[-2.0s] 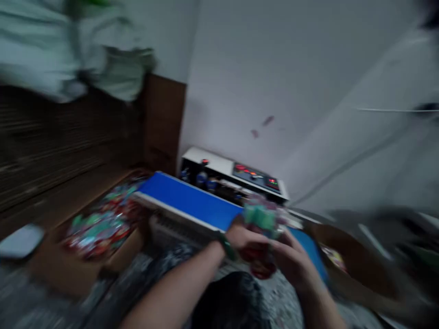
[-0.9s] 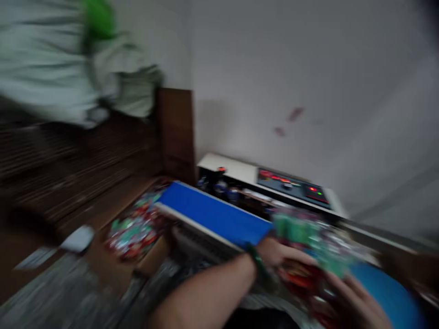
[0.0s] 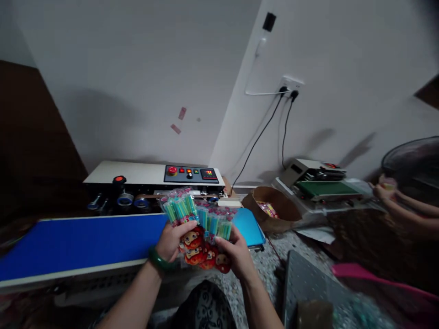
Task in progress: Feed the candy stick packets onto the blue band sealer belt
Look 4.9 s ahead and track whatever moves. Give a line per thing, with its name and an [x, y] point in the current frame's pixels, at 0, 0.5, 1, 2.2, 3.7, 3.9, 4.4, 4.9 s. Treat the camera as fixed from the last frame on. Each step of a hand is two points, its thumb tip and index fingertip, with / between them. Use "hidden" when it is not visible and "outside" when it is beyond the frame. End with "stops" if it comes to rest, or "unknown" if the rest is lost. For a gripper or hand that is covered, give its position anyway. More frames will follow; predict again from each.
bunch of candy stick packets: [199, 233] [205, 230] [201, 229] [177, 215] [198, 220] [197, 220] [198, 220] [194, 220]
left hand: [198, 220]/[196, 218] [202, 220]/[204, 215] [208, 226]/[205, 212] [185, 217]/[181, 205] [207, 222]/[204, 213] [205, 221]/[202, 214] [206, 220]/[202, 210] [201, 220]/[199, 216]
right hand: [217, 237]/[219, 223] [218, 233]/[220, 220] [219, 221]/[217, 216] unknown

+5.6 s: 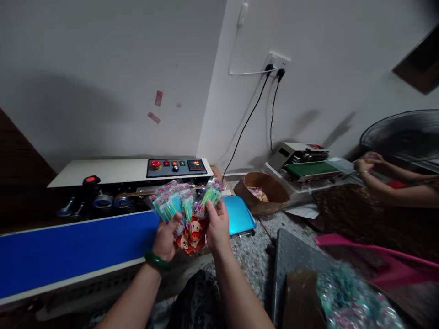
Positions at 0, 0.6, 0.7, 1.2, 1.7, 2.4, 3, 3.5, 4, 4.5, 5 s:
bunch of candy stick packets: [177, 216] [166, 213] [161, 212] [156, 214] [157, 212] [164, 213] [163, 213] [173, 217] [166, 214] [174, 215] [169, 214]
candy stick packet: hidden [216, 213] [215, 214] [201, 212] [158, 222] [31, 250] hidden hidden hidden hidden hidden
candy stick packet: [207, 203] [225, 210] [224, 211] [213, 211] [194, 214] [194, 214] [194, 214] hidden hidden hidden hidden
candy stick packet: hidden hidden hidden hidden hidden [190, 219] [214, 209] [174, 218] [110, 233] [110, 233] hidden
candy stick packet: hidden hidden hidden hidden hidden hidden hidden [190, 219] [215, 210] [176, 219] [114, 232]
left hand: [185, 212]/[181, 202] [175, 209]/[169, 200] [172, 209]/[166, 200] [166, 210]/[162, 203] [167, 210]/[162, 199] [178, 212]/[175, 203] [172, 211]/[167, 201] [182, 213]/[180, 203] [175, 214]/[173, 213] [181, 213]/[178, 203] [179, 213]/[177, 205]
right hand: [209, 202]/[210, 197] [218, 206]/[221, 205] [219, 207]/[222, 206] [211, 205]/[213, 203] [201, 199]/[204, 199] [188, 213]/[187, 203] [212, 205]/[214, 202] [186, 216]/[187, 205] [213, 204]/[217, 204] [192, 214]/[194, 213] [211, 206]/[213, 204]

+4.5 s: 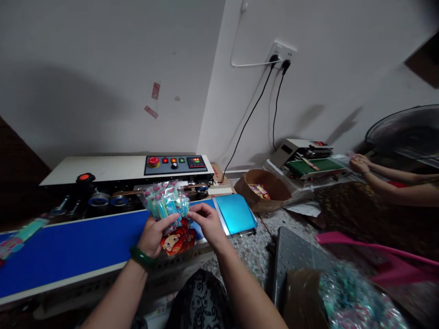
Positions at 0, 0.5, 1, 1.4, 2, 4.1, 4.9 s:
bunch of candy stick packets: [171, 215] [167, 213] [164, 215] [173, 218] [166, 217] [190, 233] [188, 239]
candy stick packet: [174, 219] [108, 233] [108, 233] hidden hidden hidden hidden
candy stick packet: hidden [210, 214] [195, 214] [195, 214] [195, 214] hidden hidden
left hand: [179, 213]/[177, 202] [178, 213]/[175, 204] [175, 214]/[173, 207] [181, 215]/[178, 202] [176, 213]/[173, 208] [200, 237]/[201, 219] [200, 243]/[200, 224]
right hand: [190, 213]/[194, 213] [211, 205]/[213, 202] [203, 197]/[206, 198] [192, 204]/[194, 207] [215, 200]/[217, 199] unknown

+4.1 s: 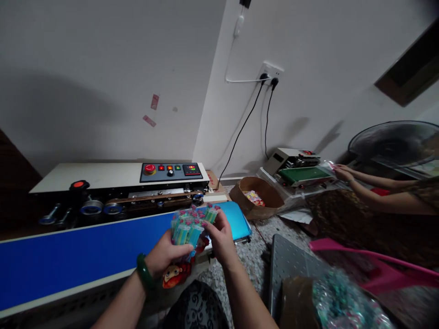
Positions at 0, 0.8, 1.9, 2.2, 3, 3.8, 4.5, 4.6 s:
bunch of candy stick packets: [185, 241] [183, 247] [174, 239] [165, 233] [168, 226] [166, 225] [170, 227] [167, 229]
candy stick packet: [207, 222] [207, 228] [214, 224] [214, 220] [135, 233] [135, 233] hidden hidden
left hand: [195, 245]/[196, 227] [196, 251]/[195, 232] [186, 237]/[186, 224] [175, 230]/[175, 221] [177, 222]/[178, 215] [176, 223]/[174, 217] [179, 225]/[179, 215] [178, 224]/[177, 213]

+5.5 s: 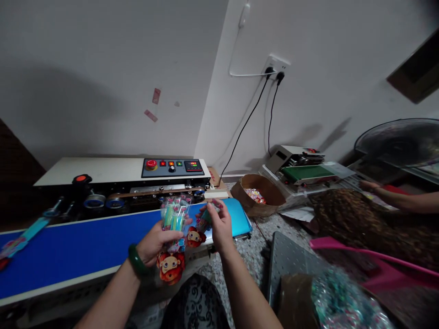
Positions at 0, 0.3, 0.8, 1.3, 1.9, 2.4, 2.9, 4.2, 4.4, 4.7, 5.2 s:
bunch of candy stick packets: [173, 238] [178, 238] [168, 228] [165, 226] [171, 227] [171, 225] [174, 225] [174, 228] [169, 227] stops
candy stick packet: [200, 227] [200, 227] [211, 221] [186, 218] [186, 218] [186, 218] hidden hidden hidden hidden hidden
candy stick packet: hidden hidden hidden hidden [204, 217] [199, 216] [142, 225] hidden hidden hidden hidden
candy stick packet: hidden hidden hidden hidden hidden hidden [188, 228] [147, 222] stops
candy stick packet: hidden hidden hidden hidden hidden hidden hidden hidden [184, 226] [204, 218] [190, 217]
left hand: [186, 233]/[190, 218] [191, 235]/[192, 224] [179, 221]/[177, 215] [175, 217]/[174, 212] [182, 221]/[182, 216] [178, 218]/[175, 208] [181, 218]/[179, 210] [181, 220]/[180, 212] [181, 217]/[180, 213] [178, 217]/[172, 212] [179, 216]/[172, 212]
right hand: [210, 205]/[208, 204] [208, 206]/[204, 208] [210, 211]/[213, 208] [198, 201]/[197, 199] [205, 208]/[207, 206] [205, 200]/[207, 202] [186, 221]/[183, 217] [189, 205]/[190, 208] [186, 215]/[189, 208] [206, 211]/[208, 211] [189, 212]/[195, 200]

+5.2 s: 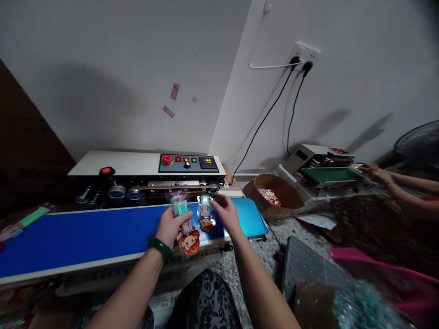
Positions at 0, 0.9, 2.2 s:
bunch of candy stick packets: [184, 223] [184, 223] [193, 232]
candy stick packet: [205, 213] [96, 225] hidden
candy stick packet: hidden [216, 209] [48, 232]
left hand: [193, 211]/[187, 207] [182, 201]/[186, 204] [194, 208]/[196, 209]
right hand: [204, 208]/[209, 197] [217, 198]/[221, 200] [190, 234]/[191, 227]

